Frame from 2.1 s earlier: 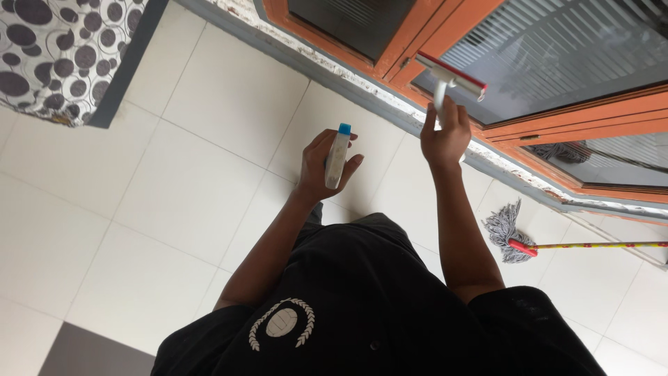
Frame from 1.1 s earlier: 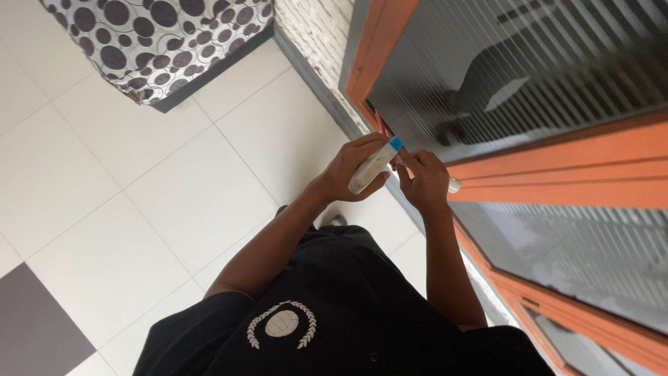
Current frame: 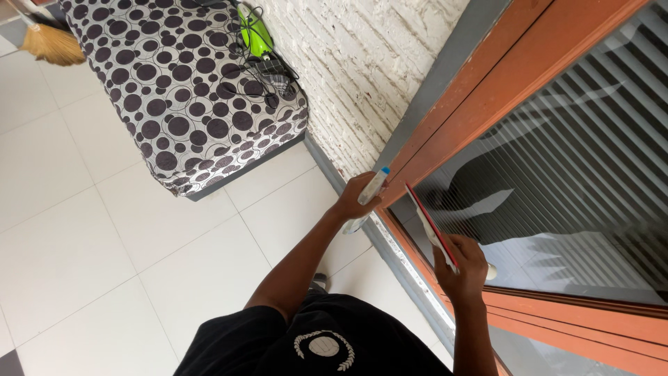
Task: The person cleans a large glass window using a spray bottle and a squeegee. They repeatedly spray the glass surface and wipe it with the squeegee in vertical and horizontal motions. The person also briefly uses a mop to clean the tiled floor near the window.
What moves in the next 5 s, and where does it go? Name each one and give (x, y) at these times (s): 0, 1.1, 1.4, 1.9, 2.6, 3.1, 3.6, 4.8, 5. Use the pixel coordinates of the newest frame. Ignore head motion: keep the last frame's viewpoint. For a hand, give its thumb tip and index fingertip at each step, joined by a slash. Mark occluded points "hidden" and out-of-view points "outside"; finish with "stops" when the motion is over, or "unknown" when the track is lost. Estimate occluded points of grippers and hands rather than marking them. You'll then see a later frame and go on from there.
clear spray bottle with blue nozzle: (371, 190) (374, 227) (369, 233) (363, 230) (381, 221) (384, 215) (388, 220) (423, 343) outside
white squeegee with red blade: (432, 230) (400, 227) (395, 229) (405, 225) (488, 214) (590, 153) (655, 140) outside outside
left hand: (379, 199)/(386, 186) (380, 237)/(394, 221) (375, 242)/(389, 227) (379, 237)/(377, 230) (399, 225)/(393, 221) (404, 221)/(397, 216) (408, 226)/(402, 220) (434, 366)/(436, 356) outside
right hand: (436, 244)/(439, 236) (403, 234)/(403, 224) (400, 239)/(400, 229) (408, 240)/(410, 232) (459, 232)/(471, 228) (538, 185)/(558, 171) (572, 174)/(597, 159) outside outside

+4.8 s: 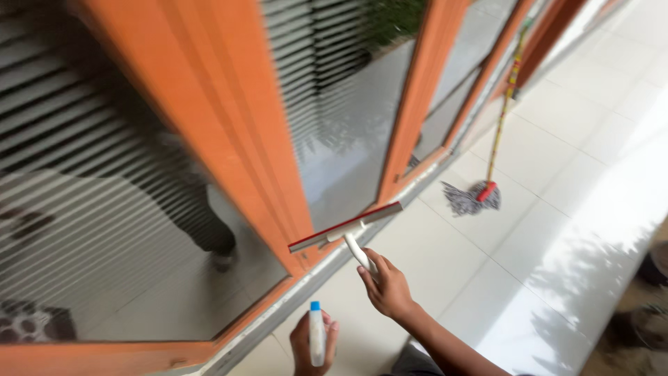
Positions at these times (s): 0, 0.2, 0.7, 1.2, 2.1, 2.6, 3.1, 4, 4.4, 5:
clear spray bottle with blue nozzle: (316, 335) (356, 306) (451, 227) (486, 161) (518, 132) (522, 145) (521, 143) (531, 140) (535, 143) (544, 152)
white squeegee with red blade: (348, 232) (389, 216) (518, 182) (515, 124) outside hidden hidden outside outside (487, 29)
left hand: (335, 323)/(327, 320) (373, 294)/(366, 292) (468, 221)/(461, 219) (502, 156)/(494, 155) (523, 121)/(519, 123) (527, 134)/(522, 136) (526, 133)/(522, 135) (539, 130)/(531, 132) (543, 133)/(535, 135) (551, 142)/(541, 144)
right hand: (361, 269)/(363, 250) (407, 255)/(413, 238) (517, 220)/(527, 211) (523, 157)/(529, 155) outside outside unknown

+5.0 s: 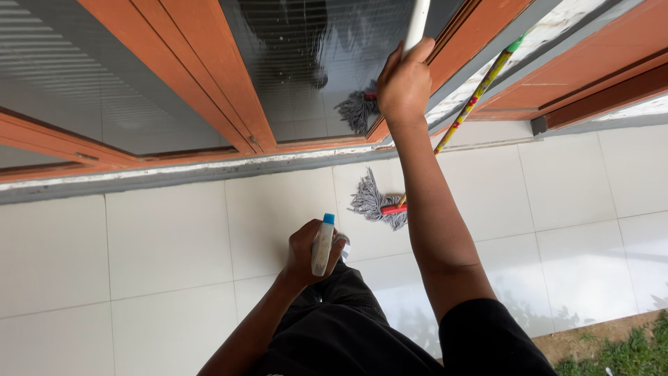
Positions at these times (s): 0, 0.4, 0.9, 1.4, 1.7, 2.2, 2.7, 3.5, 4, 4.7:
clear spray bottle with blue nozzle: (323, 245) (323, 253) (329, 258) (334, 258) (329, 254) (326, 249) (324, 246) (326, 247) (331, 240) (381, 213)
white squeegee with red blade: (419, 19) (401, 62) (381, 100) (373, 119) (368, 125) (360, 130) (359, 141) (347, 150) (364, 160) (404, 204)
left hand: (343, 240)/(335, 233) (342, 246)/(334, 240) (349, 248)/(339, 239) (350, 249)/(341, 241) (345, 244)/(334, 236) (342, 241)/(332, 235) (338, 238)/(330, 234) (339, 239)/(330, 236) (348, 233)/(331, 209) (411, 225)/(400, 185)
right hand: (399, 44)/(415, 45) (386, 76)/(399, 79) (371, 111)/(382, 109) (364, 130)/(374, 126) (360, 143)/(368, 140) (354, 159)/(360, 156) (350, 159)/(356, 157) (344, 177)/(350, 176) (371, 188)/(379, 183) (411, 211)/(416, 205)

